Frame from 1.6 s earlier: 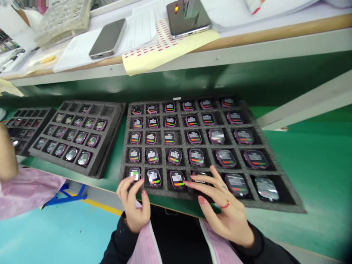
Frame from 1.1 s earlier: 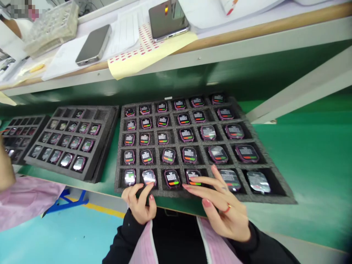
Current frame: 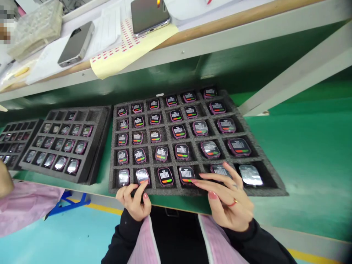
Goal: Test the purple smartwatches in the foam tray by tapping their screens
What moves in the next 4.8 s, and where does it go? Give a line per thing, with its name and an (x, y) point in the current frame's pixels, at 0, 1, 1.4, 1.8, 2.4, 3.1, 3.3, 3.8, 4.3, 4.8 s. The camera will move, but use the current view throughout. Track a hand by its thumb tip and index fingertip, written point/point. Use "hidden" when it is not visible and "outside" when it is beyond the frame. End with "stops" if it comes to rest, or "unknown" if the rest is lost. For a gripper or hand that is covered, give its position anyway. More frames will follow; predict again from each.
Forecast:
left hand: (142, 192)/(145, 182) (160, 194)/(169, 191) (166, 195)/(168, 185) (168, 195)/(169, 179) (167, 192)/(168, 182) (165, 190)/(169, 185) (166, 190)/(170, 185) (165, 189)/(171, 186) (166, 189)/(171, 185) (164, 194)/(169, 191)
right hand: (210, 189)/(196, 186) (216, 192)/(199, 186) (213, 193)/(197, 186) (232, 197)/(211, 190) (289, 200)/(272, 183) (315, 206)/(313, 188) (309, 205)/(302, 185) (286, 199)/(272, 175) (292, 175)/(294, 153) (262, 163)/(261, 143)

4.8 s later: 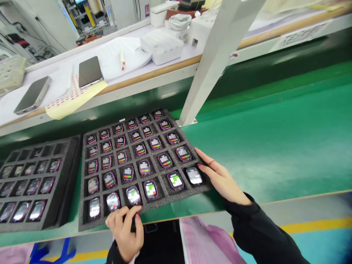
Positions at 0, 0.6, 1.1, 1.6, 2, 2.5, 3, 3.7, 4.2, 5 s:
left hand: (133, 214)/(138, 208) (81, 195)/(76, 184) (81, 179)/(83, 172) (85, 181)/(83, 173) (88, 186)/(83, 175) (98, 193)/(83, 175) (101, 194)/(84, 175) unknown
right hand: (197, 163)/(193, 148) (198, 179)/(200, 152) (200, 167)/(187, 158) (179, 177)/(164, 167) (159, 183)/(148, 175) (130, 197)/(122, 190) (112, 207)/(108, 198) (122, 189)/(120, 182) (107, 182)/(103, 178) (124, 180)/(124, 173)

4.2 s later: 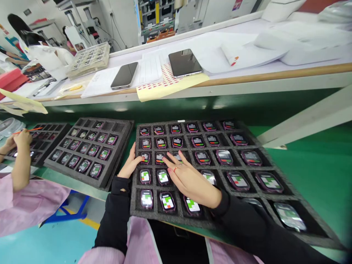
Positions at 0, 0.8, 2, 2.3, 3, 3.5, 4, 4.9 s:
dark gray foam tray of smartwatches: (197, 165) (196, 164) (196, 164) (195, 163) (191, 163) (196, 165) (200, 177) (193, 179)
left hand: (143, 157)/(137, 141) (143, 155)/(138, 140) (141, 152)/(138, 141) (140, 152)/(137, 141) (137, 149)/(136, 142) (137, 149)/(136, 142) (136, 158)/(135, 150) (139, 147)/(138, 139)
right hand: (169, 169)/(159, 164) (193, 174)/(183, 168) (217, 182)/(204, 165) (211, 174)/(207, 156) (256, 171)/(255, 151) (282, 162)/(276, 145) (298, 196)/(291, 175) (258, 169)/(237, 158)

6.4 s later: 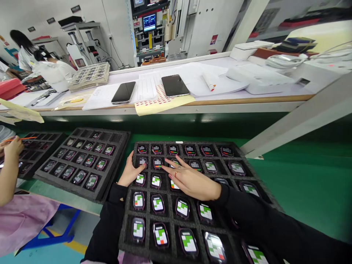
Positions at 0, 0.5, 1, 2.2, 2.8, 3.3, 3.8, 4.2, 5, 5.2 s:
dark gray foam tray of smartwatches: (190, 188) (190, 188) (190, 188) (188, 189) (184, 187) (181, 186) hidden hidden (183, 186) (182, 186)
left hand: (144, 163)/(135, 150) (143, 161)/(138, 148) (145, 158)/(144, 148) (133, 150)/(134, 147) unknown
right hand: (171, 175)/(160, 168) (165, 162)/(158, 157) (166, 156)/(159, 152) (204, 159)/(194, 159) (215, 159)/(205, 158) (238, 158)/(228, 164) (226, 161)/(213, 160) (232, 158)/(219, 156) (213, 177)/(197, 169) (215, 178)/(199, 169)

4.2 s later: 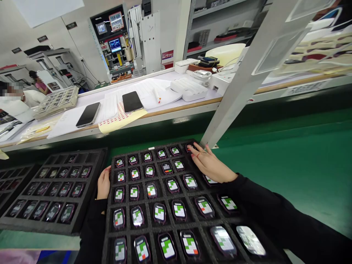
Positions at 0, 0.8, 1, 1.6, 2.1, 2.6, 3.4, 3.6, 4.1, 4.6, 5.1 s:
dark gray foam tray of smartwatches: hidden (166, 191) (166, 191) (167, 192) (168, 194) (169, 194) (161, 172) stops
purple smartwatch: (120, 249) (120, 249) (120, 249) (120, 249) (120, 249) (120, 249) (120, 249) (120, 249) (120, 214) (115, 210) (135, 151)
purple smartwatch: (251, 241) (251, 241) (251, 241) (251, 241) (251, 241) (251, 241) (251, 241) (251, 241) (219, 203) (220, 192) (156, 145)
right hand: (192, 156)/(185, 156) (178, 178)/(167, 173) (180, 179)/(169, 172) (229, 199)/(222, 176) (178, 182)/(167, 170) (246, 204)/(241, 194) (233, 194)/(232, 204) unknown

